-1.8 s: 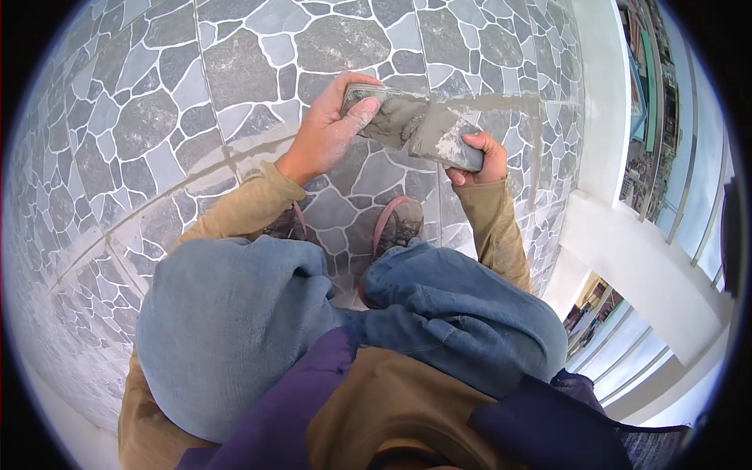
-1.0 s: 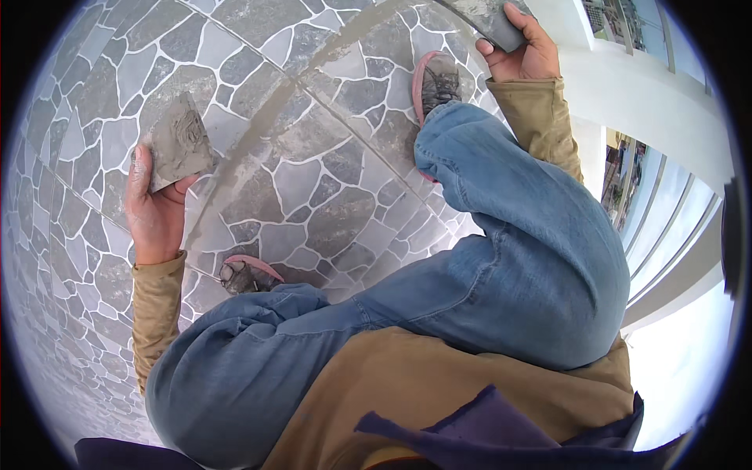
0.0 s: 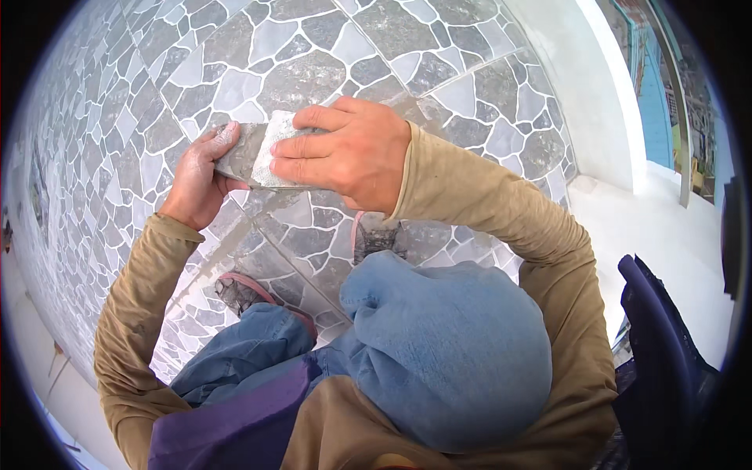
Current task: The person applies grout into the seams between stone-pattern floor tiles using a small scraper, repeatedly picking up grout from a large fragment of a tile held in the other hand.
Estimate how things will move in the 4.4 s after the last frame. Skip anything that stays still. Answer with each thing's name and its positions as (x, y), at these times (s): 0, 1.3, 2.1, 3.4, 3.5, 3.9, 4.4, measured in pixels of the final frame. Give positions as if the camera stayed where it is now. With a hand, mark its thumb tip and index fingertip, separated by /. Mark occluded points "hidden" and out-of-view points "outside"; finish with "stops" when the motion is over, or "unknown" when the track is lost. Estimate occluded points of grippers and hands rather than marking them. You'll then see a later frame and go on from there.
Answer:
grout-covered tile fragment: (244, 153) (140, 179) (131, 178) (140, 175) (137, 174) (146, 163) (143, 174)
small gray grout scraper: (280, 149) (468, 109) (421, 103) (491, 66) (486, 80) (478, 63) (501, 70)
left hand: (237, 117)/(255, 123) (117, 170)/(140, 162) (103, 181)/(125, 166) (117, 172)/(135, 163) (115, 173)/(133, 162) (124, 156)/(145, 145) (120, 168)/(138, 158)
right hand: (328, 165)/(294, 165) (489, 129)/(465, 99) (434, 122)/(432, 95) (510, 86)/(491, 59) (508, 101)/(486, 75) (490, 81)/(485, 59) (516, 92)/(503, 61)

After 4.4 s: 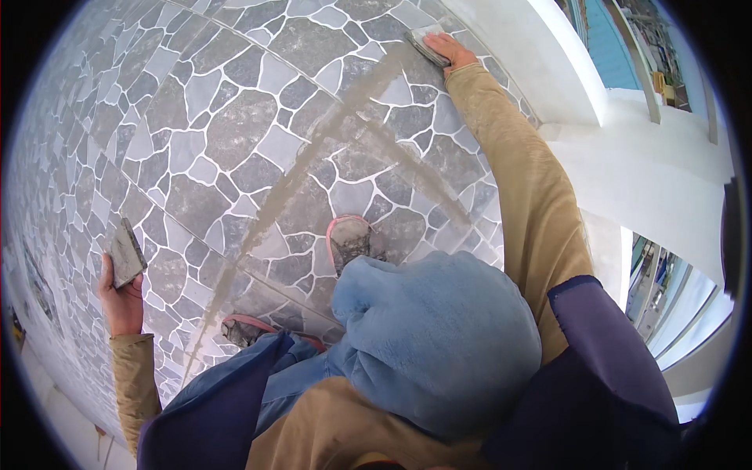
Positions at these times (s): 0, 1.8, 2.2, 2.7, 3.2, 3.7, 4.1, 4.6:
grout-covered tile fragment: (127, 254) (115, 261) (118, 248) (117, 247) (117, 247) (110, 270) (109, 279) (112, 267)
small gray grout scraper: (428, 46) (426, 27) (449, 24) (452, 27) (431, 49) (456, 43) (460, 19) (437, 35)
left hand: (106, 255)/(118, 242) (98, 266)/(107, 249) (98, 254)/(111, 238) (98, 254)/(110, 239) (95, 255)/(105, 238) (94, 282)/(101, 267) (93, 287)/(101, 271) (93, 275)/(103, 256)
right hand: (450, 62)/(426, 36) (442, 38)/(437, 24) (454, 41)/(449, 19) (455, 38)/(456, 25) (448, 52)/(432, 37) (479, 53)/(454, 33) (465, 34)/(466, 24) (445, 47)/(440, 24)

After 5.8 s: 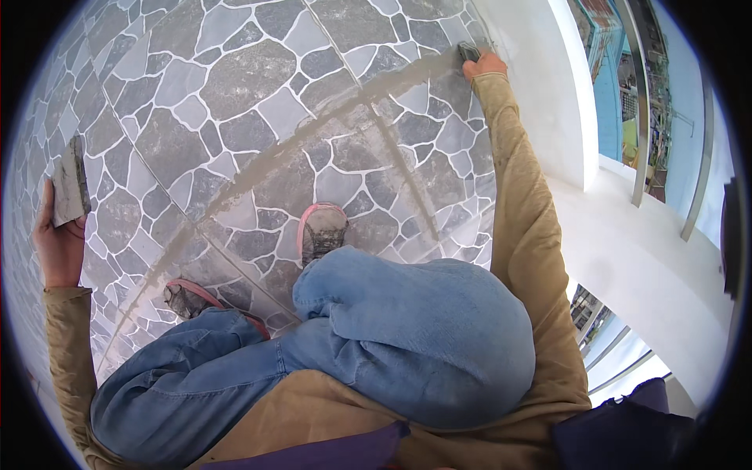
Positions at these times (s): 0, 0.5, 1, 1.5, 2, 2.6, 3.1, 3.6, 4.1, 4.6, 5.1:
grout-covered tile fragment: (71, 183) (73, 169) (96, 182) (107, 203) (116, 210) (124, 200) (136, 201) (134, 205) (136, 184) (124, 182) (148, 218)
small gray grout scraper: (469, 53) (366, 105) (371, 110) (353, 128) (389, 114) (384, 106) (368, 101) (357, 91) (185, 175) (231, 142) (258, 192)
left hand: (54, 199)/(60, 171) (51, 188)/(61, 159) (72, 182)/(94, 170) (84, 195)/(107, 187) (93, 203)/(114, 194) (99, 193)/(122, 185) (106, 189)/(132, 181) (107, 200)/(130, 191) (102, 186)/(130, 163) (89, 184)/(111, 156) (115, 214)/(135, 177)
right hand: (471, 63)/(473, 53) (375, 126)/(374, 99) (386, 128)/(374, 97) (368, 139)/(362, 104) (416, 134)/(385, 110) (412, 130)/(378, 107) (398, 118)/(365, 97) (363, 128)/(361, 86) (231, 195)/(169, 173) (268, 146)/(238, 134) (253, 146)/(230, 151)

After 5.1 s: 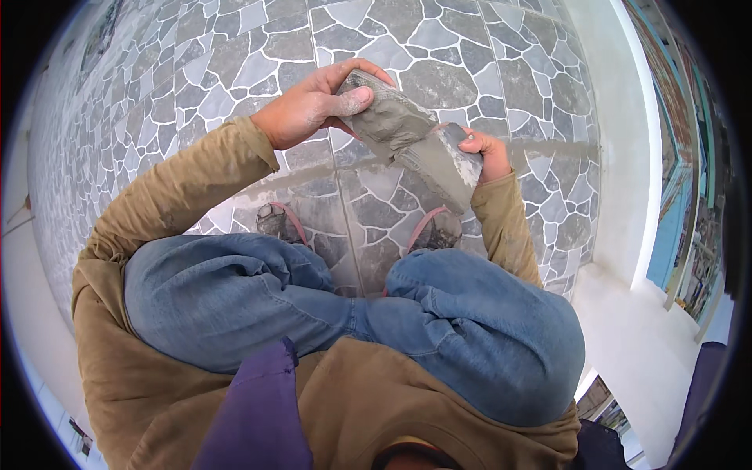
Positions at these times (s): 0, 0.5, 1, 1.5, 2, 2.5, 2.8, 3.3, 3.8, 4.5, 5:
grout-covered tile fragment: (385, 115) (383, 81) (384, 82) (342, 95) (327, 99) (315, 95) (305, 88) (306, 103) (343, 38) (400, 68) (361, 74)
small gray grout scraper: (444, 164) (447, 132) (442, 122) (599, 164) (510, 193) (534, 157) (504, 146) (400, 133) (411, 104) (433, 99) (508, 66)
left hand: (372, 89)/(389, 84) (368, 63)/(377, 52) (374, 73)/(381, 57) (321, 76)/(337, 72) (306, 82)/(320, 81) (291, 78)/(309, 78) (277, 74)/(298, 74) (286, 78)/(298, 84) (318, 35)/(334, 16) (373, 105)/(396, 54) (326, 58)/(347, 63)
right hand: (464, 131)/(437, 125) (474, 130)/(449, 123) (470, 123)/(457, 117) (606, 175)/(609, 161) (521, 210)/(513, 181) (535, 170)/(538, 150) (501, 160)/(514, 146) (422, 149)/(401, 118) (443, 113)/(421, 107) (462, 99)/(444, 94) (524, 89)/(509, 70)

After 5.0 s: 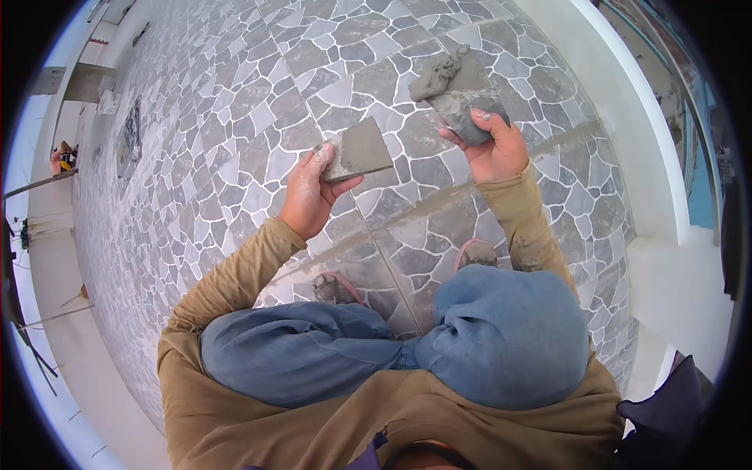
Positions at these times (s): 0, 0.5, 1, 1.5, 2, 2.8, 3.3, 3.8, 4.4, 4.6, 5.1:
grout-covered tile fragment: (356, 150) (365, 135) (362, 152) (351, 166) (303, 146) (278, 124) (231, 195) (217, 203) (329, 136) (363, 125) (272, 121)
small gray grout scraper: (461, 96) (417, 127) (481, 140) (423, 199) (457, 36) (442, 57) (445, 49) (467, 48) (466, 65) (405, 106) (463, 45)
left hand: (324, 147)/(342, 144) (328, 129)/(356, 124) (336, 130)/(361, 138) (331, 147)/(348, 153) (281, 133)/(302, 137) (257, 116)/(276, 114) (211, 191)/(227, 188) (197, 200)/(210, 196) (304, 115)/(324, 125) (346, 98)/(361, 110) (249, 111)/(269, 114)
right hand: (481, 110)/(464, 99) (439, 151)/(420, 116) (499, 154)/(493, 133) (463, 206)/(424, 203) (460, 45)/(465, 37) (441, 70)/(441, 62) (464, 54)/(446, 47) (488, 49)/(460, 47) (490, 73)/(465, 68) (450, 100)/(410, 100) (490, 53)/(458, 45)

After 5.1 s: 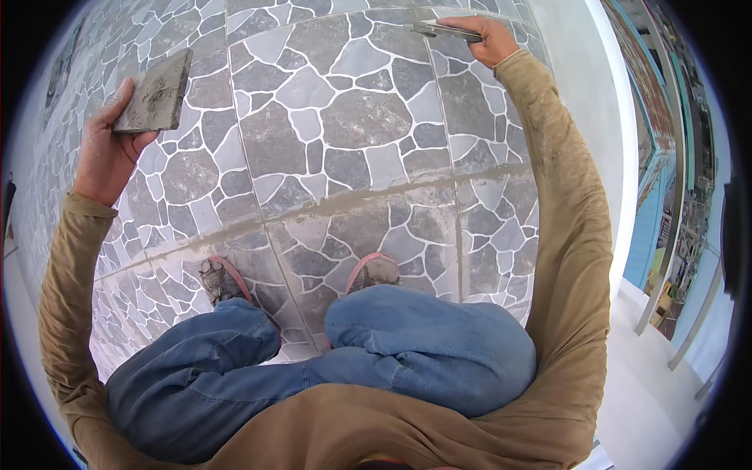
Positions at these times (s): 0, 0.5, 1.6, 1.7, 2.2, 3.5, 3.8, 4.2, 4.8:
grout-covered tile fragment: (155, 95) (106, 214) (101, 208) (101, 207) (117, 199) (101, 212) (104, 208) (124, 201) (129, 199)
small gray grout scraper: (444, 29) (452, 46) (447, 36) (436, 28) (424, 54) (457, 61) (446, 63) (429, 67) (452, 113)
left hand: (128, 85)/(156, 83) (90, 221)/(97, 202) (86, 223)/(92, 199) (84, 223)/(90, 199) (96, 207)/(107, 187) (81, 221)/(91, 202) (83, 214)/(97, 200) (103, 206)/(115, 189) (105, 209)/(115, 186)
right hand: (474, 50)/(437, 28) (486, 63)/(448, 48) (471, 57)/(446, 36) (460, 36)/(435, 16) (449, 68)/(422, 51) (482, 80)/(457, 57) (444, 19)/outside (448, 82)/(431, 60) (481, 130)/(448, 116)

